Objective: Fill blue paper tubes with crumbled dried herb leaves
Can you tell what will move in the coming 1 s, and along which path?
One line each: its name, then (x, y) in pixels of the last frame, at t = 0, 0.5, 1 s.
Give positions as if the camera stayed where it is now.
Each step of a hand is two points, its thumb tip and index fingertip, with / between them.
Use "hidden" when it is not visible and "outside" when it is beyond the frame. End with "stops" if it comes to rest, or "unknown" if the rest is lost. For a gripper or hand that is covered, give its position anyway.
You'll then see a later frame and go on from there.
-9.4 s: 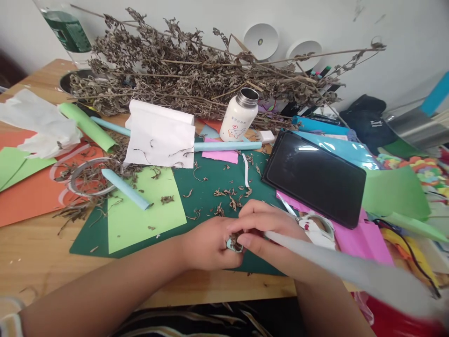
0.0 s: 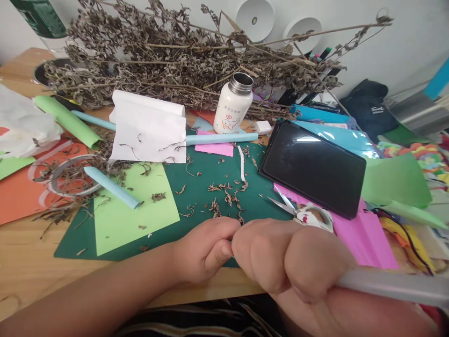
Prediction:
long translucent plastic stick: hidden (343, 289) (330, 297)

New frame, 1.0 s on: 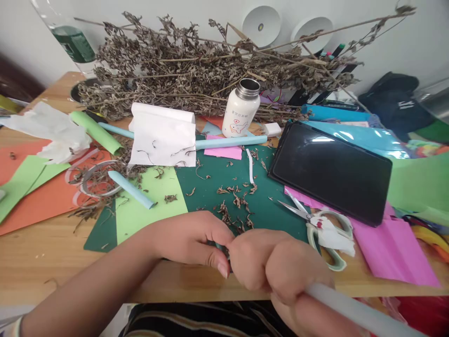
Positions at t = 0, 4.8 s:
long translucent plastic stick: (330, 297) (322, 253)

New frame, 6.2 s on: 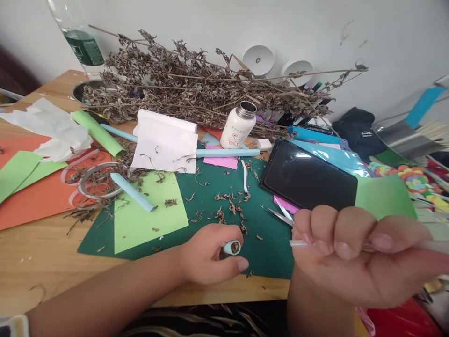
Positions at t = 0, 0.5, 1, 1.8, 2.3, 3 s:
long translucent plastic stick: (372, 246) (308, 238) (268, 274) (293, 286) (277, 257) (277, 254)
left hand: (247, 258)/(233, 257) (244, 256)/(238, 241) (234, 250)/(217, 244) stops
right hand: outside/(369, 248) (305, 252)/(293, 231) (249, 258)/(251, 248) (265, 267)/(261, 276) (246, 251)/(248, 257) (248, 247)/(241, 253)

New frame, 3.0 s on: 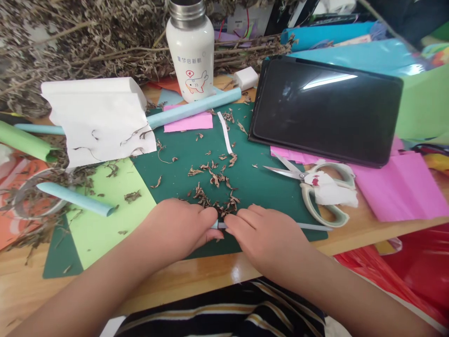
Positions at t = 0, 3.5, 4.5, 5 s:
light blue paper tube: (214, 225) hidden (216, 254) (217, 253)

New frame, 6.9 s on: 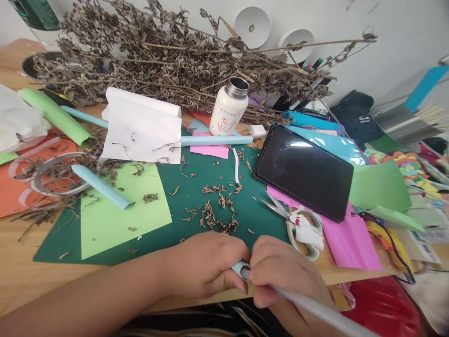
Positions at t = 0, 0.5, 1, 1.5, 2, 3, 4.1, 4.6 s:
light blue paper tube: (239, 270) (242, 269) (239, 270) (242, 275) (239, 271) (243, 270) (233, 238) (238, 243)
long translucent plastic stick: (309, 305) (380, 296) (306, 299) (286, 302) (385, 291) (253, 184) stops
pinch of crumbled dried leaves: hidden hidden hidden hidden (220, 189) (218, 192) (258, 236) (256, 241)
left hand: (252, 293)/(241, 273) (253, 291)/(237, 273) (252, 287)/(238, 275) (256, 292)/(239, 276) (254, 296)/(235, 277) (262, 277)/(231, 280) (252, 246)/(239, 242) (255, 254)/(244, 245)
right hand: (262, 296)/(257, 295) (329, 306)/(300, 289) (267, 302)/(270, 304) (256, 288)/(266, 305) (355, 266)/(340, 274) (214, 190)/(210, 185) (252, 236)/(242, 240) (253, 235)/(255, 247)

